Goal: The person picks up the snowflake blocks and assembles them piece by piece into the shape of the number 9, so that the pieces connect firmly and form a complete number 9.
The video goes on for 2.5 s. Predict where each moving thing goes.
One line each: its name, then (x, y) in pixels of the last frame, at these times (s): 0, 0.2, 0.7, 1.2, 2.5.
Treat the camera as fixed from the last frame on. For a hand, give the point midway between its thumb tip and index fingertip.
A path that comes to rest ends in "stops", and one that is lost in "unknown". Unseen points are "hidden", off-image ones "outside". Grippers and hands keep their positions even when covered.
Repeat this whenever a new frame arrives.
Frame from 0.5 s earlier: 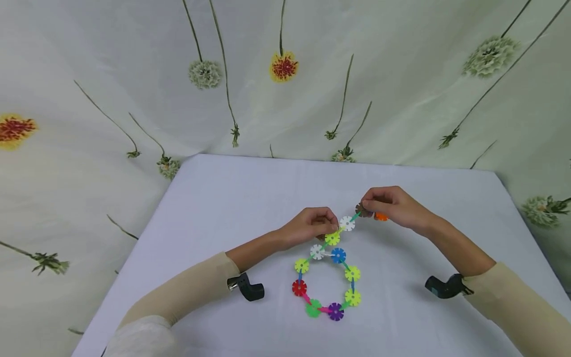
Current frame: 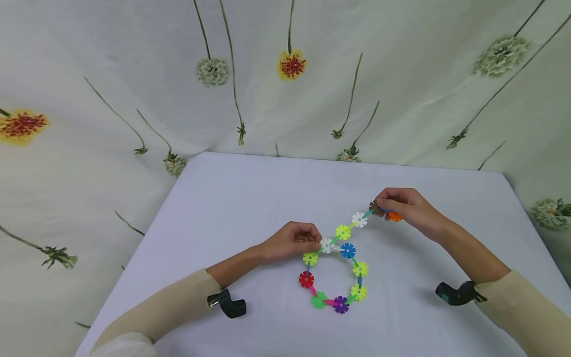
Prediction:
colorful snowflake block number 9 assembly: (348, 250) (348, 246) (346, 238) (344, 240) (360, 204)
left hand: (309, 246) (310, 240) (310, 224) (312, 221) (306, 191)
right hand: (363, 204) (367, 203) (372, 210) (341, 222) (365, 208)

